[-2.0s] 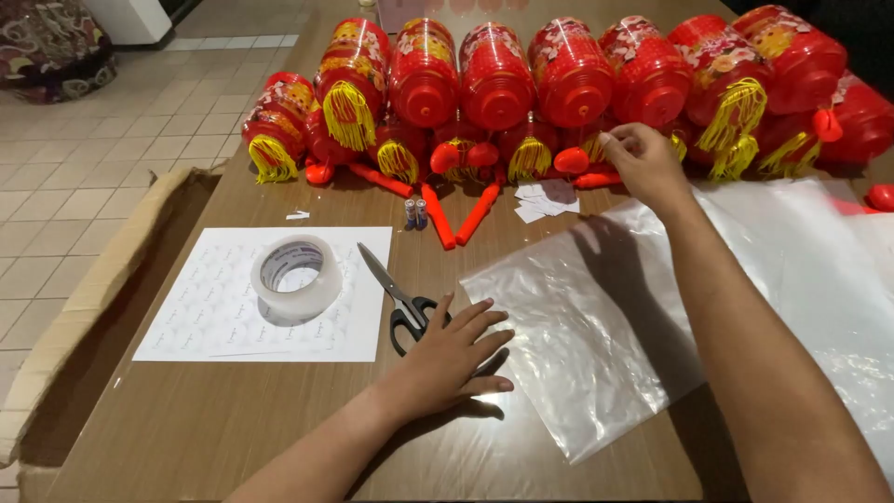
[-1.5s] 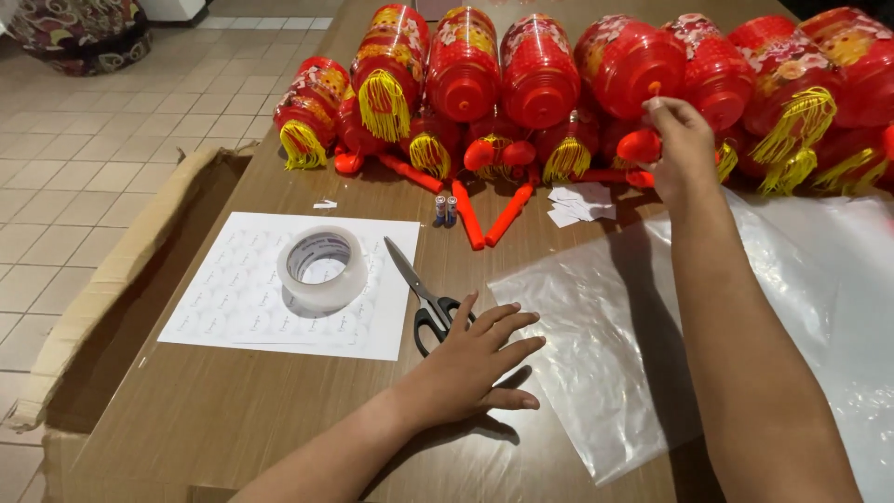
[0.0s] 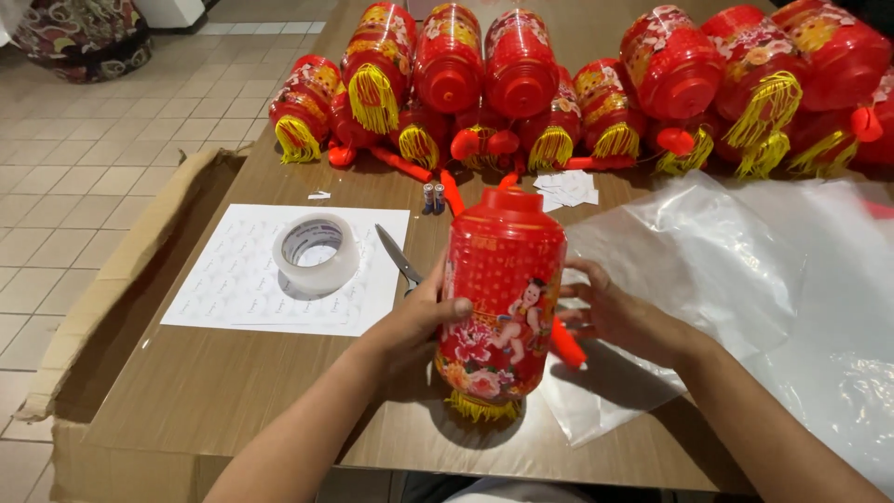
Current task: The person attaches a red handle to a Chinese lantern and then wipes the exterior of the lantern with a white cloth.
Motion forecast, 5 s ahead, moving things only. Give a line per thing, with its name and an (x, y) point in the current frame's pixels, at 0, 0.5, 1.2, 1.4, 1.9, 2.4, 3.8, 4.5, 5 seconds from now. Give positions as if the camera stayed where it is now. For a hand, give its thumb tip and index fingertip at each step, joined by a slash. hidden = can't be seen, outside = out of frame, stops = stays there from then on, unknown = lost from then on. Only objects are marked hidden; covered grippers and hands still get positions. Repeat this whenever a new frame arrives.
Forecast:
red lantern with yellow tassel: (499, 300) (518, 306) (485, 232) (517, 222) (585, 224) (571, 213) stops
red tube lantern handle: (564, 342) (622, 323) (702, 296) (706, 301) (674, 313) (675, 335) (658, 314) (647, 315) (633, 313)
left hand: (479, 311)/(474, 230) (459, 355)/(519, 232) (477, 286)/(486, 178) (515, 274)/(537, 177) (584, 272)/(624, 190) (640, 330)/(632, 322) (620, 310)/(624, 283) (606, 302)/(614, 283) (605, 307)/(612, 281)
right hand: (589, 274)/(555, 265) (543, 323)/(536, 272) (670, 290)/(648, 275) (692, 292)/(653, 267) (670, 327)/(646, 307) (671, 342)/(657, 352) (653, 330)/(660, 313) (641, 325)/(645, 306) (636, 321)/(632, 322)

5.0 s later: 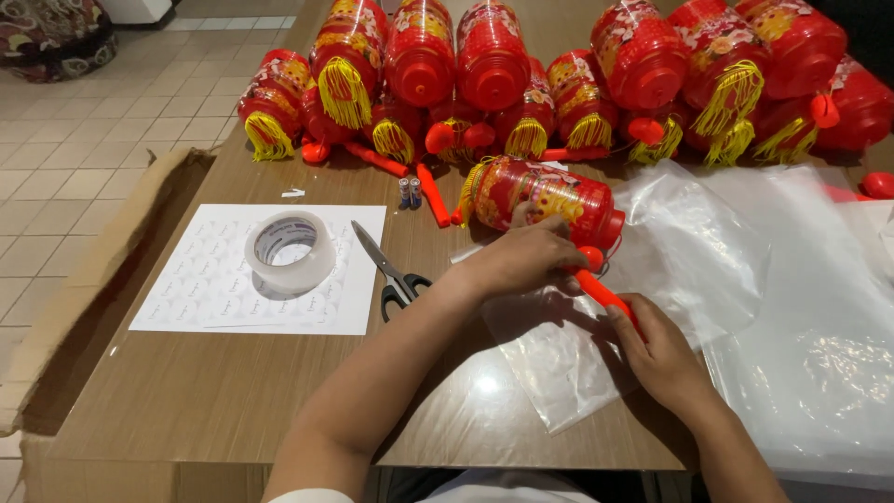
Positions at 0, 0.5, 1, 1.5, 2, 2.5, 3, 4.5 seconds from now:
red tube lantern handle: (606, 299) (645, 301) (602, 317) (561, 330) (529, 308) (483, 286) (491, 293) (499, 282)
pair of small batteries: (409, 193) (409, 193) (409, 193) (418, 191) (427, 189) (448, 248) (450, 250) (503, 244)
left hand: (579, 295)/(586, 269) (569, 277)/(567, 259) (545, 277)/(550, 269) (428, 196)/(413, 169) (436, 181)/(425, 190) (470, 243)/(451, 247) (460, 231)/(457, 238) (512, 283)/(519, 261)
right hand: (609, 307)/(606, 308) (638, 316)/(658, 303) (591, 328)/(600, 322) (554, 347)/(557, 339) (523, 324)/(526, 318) (480, 317)/(474, 296) (484, 320)/(477, 297) (503, 311)/(498, 271)

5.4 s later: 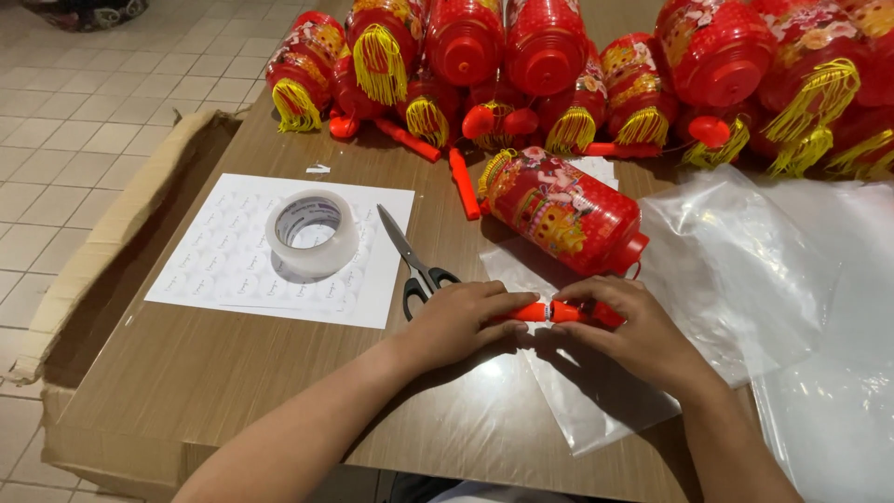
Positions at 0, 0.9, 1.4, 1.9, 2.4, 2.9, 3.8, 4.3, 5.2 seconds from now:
right hand: (560, 330)/(556, 300) (552, 337)/(547, 308) (543, 342)/(540, 315) (557, 327)/(541, 320) (587, 305)/(593, 296) (571, 332)/(562, 298) (569, 331)/(558, 307) (568, 328)/(559, 301) (559, 333)/(551, 311)

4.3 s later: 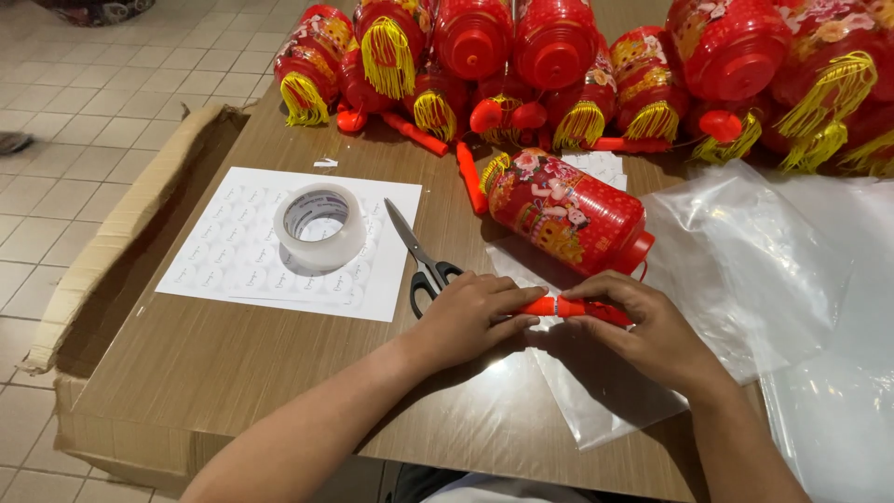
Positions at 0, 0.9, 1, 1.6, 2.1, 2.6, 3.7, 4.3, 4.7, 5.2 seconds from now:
red tube lantern handle: (535, 306) (534, 312) (534, 313) (541, 311) (549, 315) (550, 314) (550, 322) (551, 319) stops
left hand: (539, 319)/(543, 289) (535, 324)/(542, 297) (534, 324)/(541, 299) (538, 325)/(545, 299) (538, 334)/(553, 303) (537, 331)/(551, 302) (558, 336)/(560, 303) (554, 333)/(553, 300) (545, 324)/(545, 298) (556, 334)/(553, 297)
right hand: (575, 323)/(566, 296) (566, 328)/(558, 306) (562, 330)/(554, 308) (565, 308)/(553, 311) (568, 300)/(560, 318) (563, 316)/(549, 315) (560, 313)/(535, 328) (566, 310)/(547, 327) (554, 325)/(550, 323) (562, 309)/(555, 337)

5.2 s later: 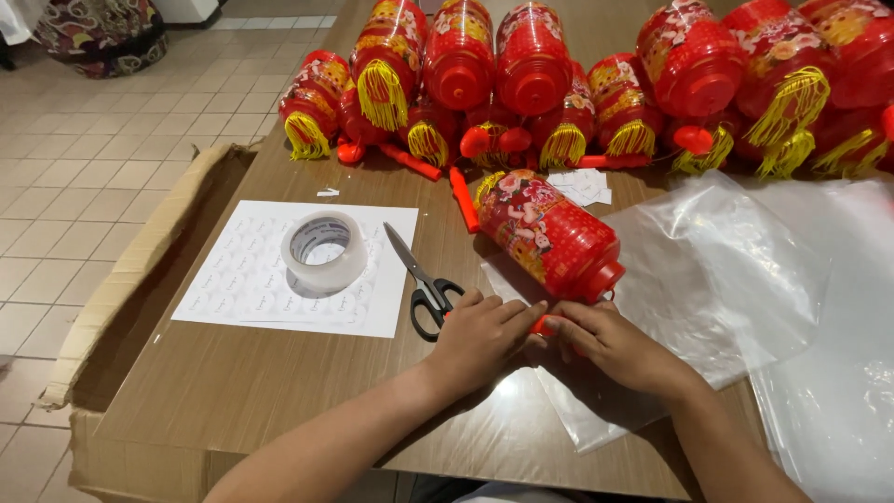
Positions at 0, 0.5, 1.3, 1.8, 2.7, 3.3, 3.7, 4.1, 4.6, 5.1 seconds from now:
left hand: (547, 342)/(544, 307) (544, 332)/(539, 308) (547, 347)/(542, 310) (554, 346)/(551, 310) (545, 342)/(545, 306) (539, 341)/(538, 308) (555, 345)/(547, 315) (541, 331)/(542, 306) (529, 324)/(535, 313) (527, 326)/(524, 319)
right hand: (551, 317)/(548, 345) (542, 333)/(531, 324) (550, 315)/(546, 342) (553, 313)/(551, 355) (545, 325)/(537, 343) (540, 330)/(535, 334) (554, 311)/(549, 333) (547, 322)/(540, 336) (567, 316)/(553, 295) (560, 323)/(549, 302)

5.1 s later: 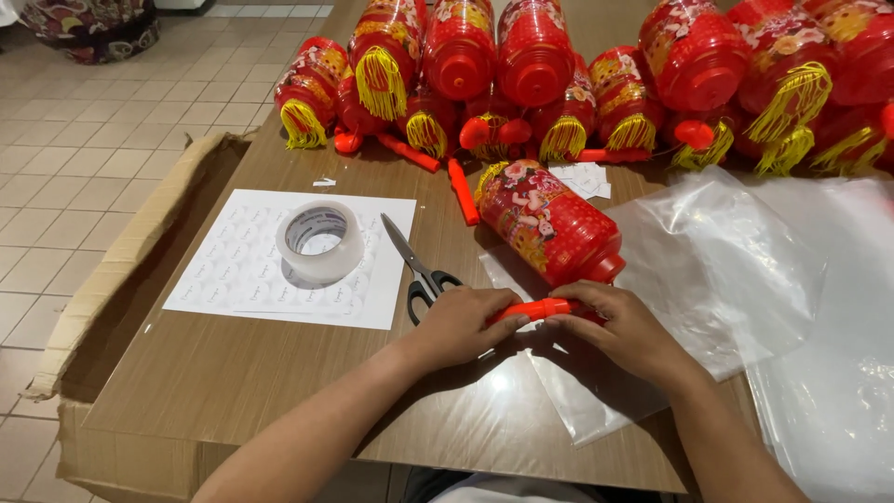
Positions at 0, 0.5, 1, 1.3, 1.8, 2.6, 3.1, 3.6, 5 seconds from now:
red tube lantern handle: (527, 310) (523, 314) (524, 315) (528, 315) (531, 314) (527, 322) (534, 319) (539, 318) (544, 323)
left hand: (525, 319)/(522, 312) (532, 323)/(517, 316) (534, 325)/(517, 319) (525, 325)/(527, 310) (527, 329)/(524, 312) (523, 328)/(526, 327) (531, 333)/(531, 313) (526, 333)/(530, 306) (534, 338)/(540, 308)
right hand: (558, 316)/(547, 296) (548, 326)/(541, 307) (547, 328)/(542, 308) (553, 326)/(546, 309) (560, 317)/(548, 319) (556, 336)/(547, 314) (558, 326)/(545, 324) (556, 317)/(542, 331) (588, 303)/(580, 286)

